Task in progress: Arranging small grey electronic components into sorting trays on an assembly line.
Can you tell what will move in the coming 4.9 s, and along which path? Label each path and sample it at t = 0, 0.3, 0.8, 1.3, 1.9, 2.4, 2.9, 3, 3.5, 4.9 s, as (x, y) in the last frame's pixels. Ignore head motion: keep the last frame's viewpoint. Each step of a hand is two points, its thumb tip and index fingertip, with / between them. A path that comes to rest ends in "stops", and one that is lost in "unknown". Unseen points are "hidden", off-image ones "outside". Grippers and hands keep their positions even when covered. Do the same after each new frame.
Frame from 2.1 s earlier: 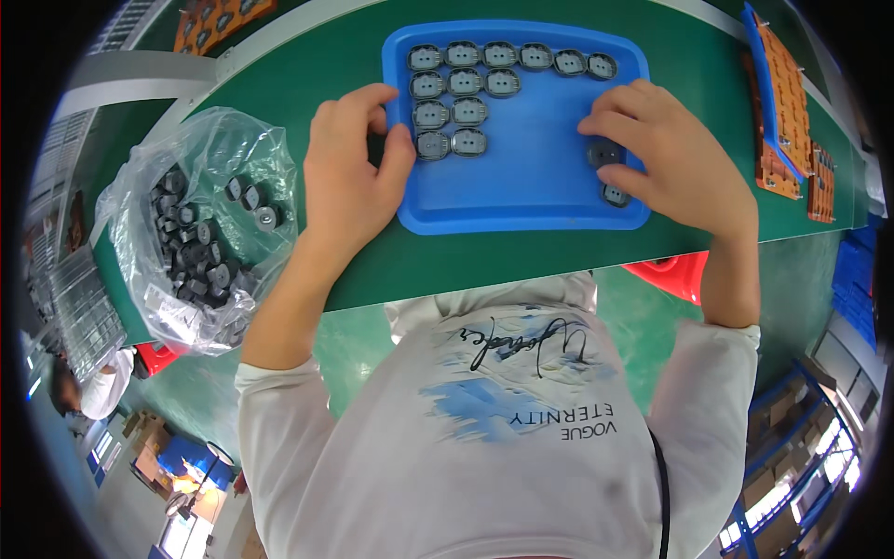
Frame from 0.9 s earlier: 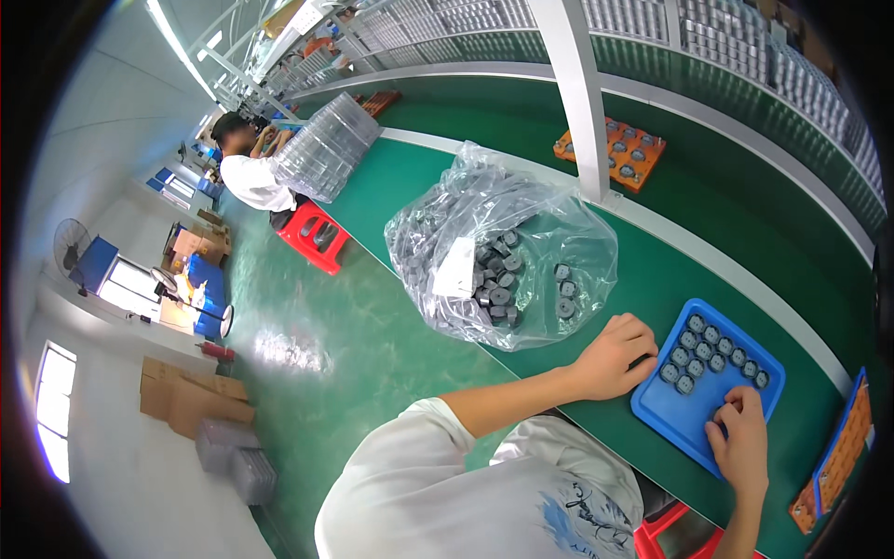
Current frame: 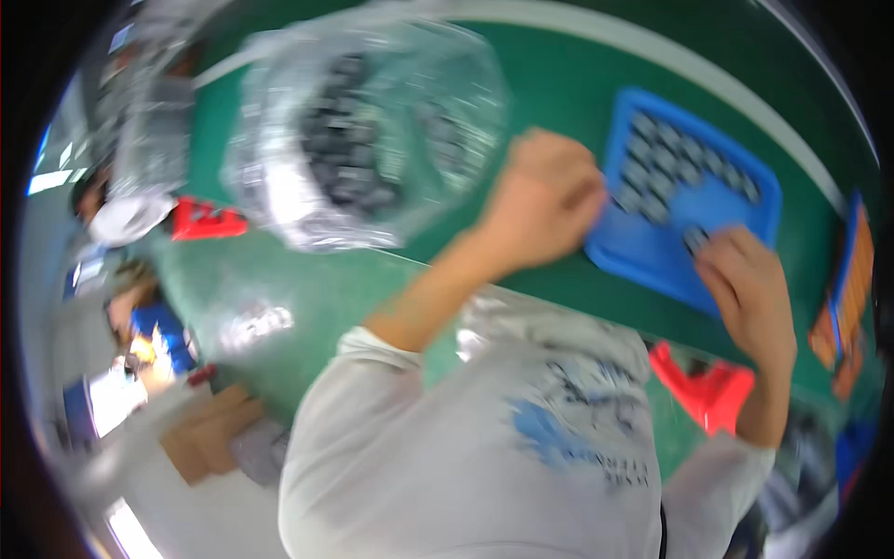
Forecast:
grey oval component: (696, 240) (680, 258) (633, 236) (628, 223) stops
grey oval component: hidden hidden hidden hidden (726, 292) (671, 258) (649, 232) (649, 235) stops
left hand: (605, 198)/(603, 187) (594, 192)/(595, 180) (594, 192)/(596, 178) (599, 201)/(599, 184) (495, 139)/(497, 117) (465, 148)/(470, 121) (479, 153)/(482, 125) (479, 156)/(482, 128) (486, 145)/(490, 107) (399, 117)/(384, 95)
right hand: (710, 272)/(714, 262) (688, 280)/(690, 271) (652, 263)/(650, 251) (649, 249)/(643, 235) (731, 301)/(735, 286) (681, 264)/(692, 247) (652, 243)/(669, 230) (654, 249)/(671, 237) (668, 241)/(685, 214) (415, 93)/(398, 75)

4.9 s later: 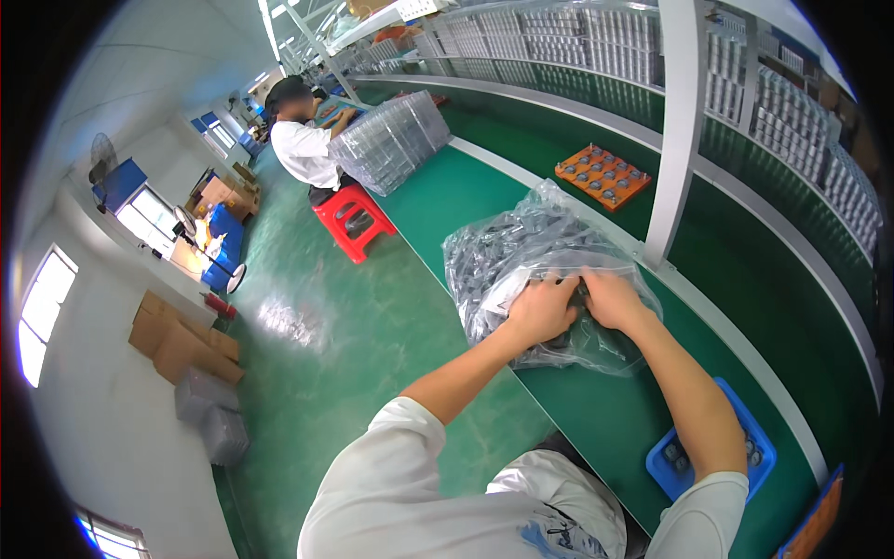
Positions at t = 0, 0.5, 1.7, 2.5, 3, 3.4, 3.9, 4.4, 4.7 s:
grey oval component: hidden hidden hidden (750, 494) (755, 514) (747, 505) (742, 505) (732, 498) (729, 505)
dark grey oval component: hidden hidden (633, 347) (613, 321) (613, 332) (526, 183) hidden hidden hidden
left hand: (571, 309)/(570, 286) (580, 285)/(581, 272) (636, 358)/(640, 340) (613, 326)/(623, 320) (613, 342)/(626, 320) (530, 195)/(503, 148) (569, 289)/(572, 254) (615, 360)/(634, 347) (611, 360)/(627, 343)
right hand: (585, 297)/(582, 276) (595, 288)/(603, 280) (752, 505)/(774, 474) (733, 509)/(761, 489) (750, 512)/(758, 503) (741, 507)/(755, 494) (737, 511)/(749, 501) (723, 510)/(745, 491) (716, 511)/(740, 495)

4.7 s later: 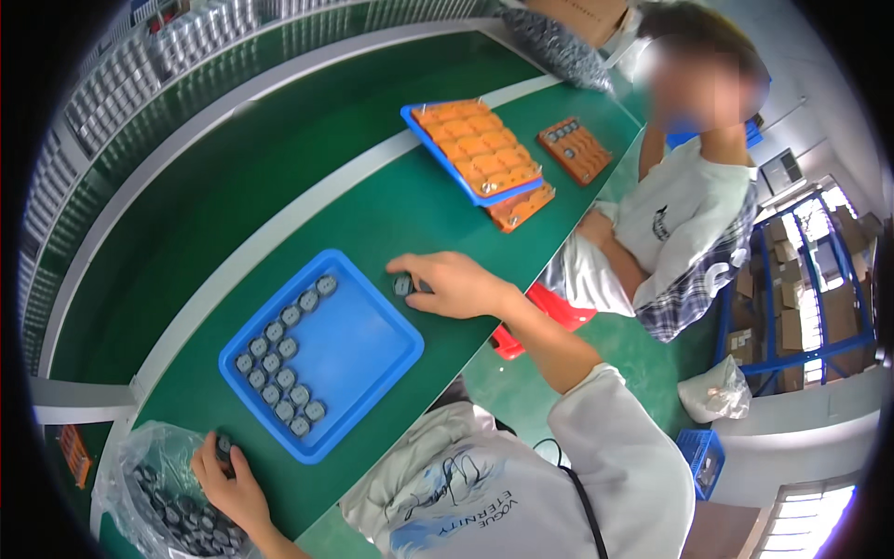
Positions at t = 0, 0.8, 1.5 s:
grey oval component: (404, 285) outside (365, 220)
dark grey oval component: (223, 446) (216, 429) (208, 410)
left hand: (228, 452)/(208, 434) (258, 426)/(234, 408) (222, 416)/(206, 397)
right hand: (409, 303)/(394, 270) outside (373, 246)/(361, 216)

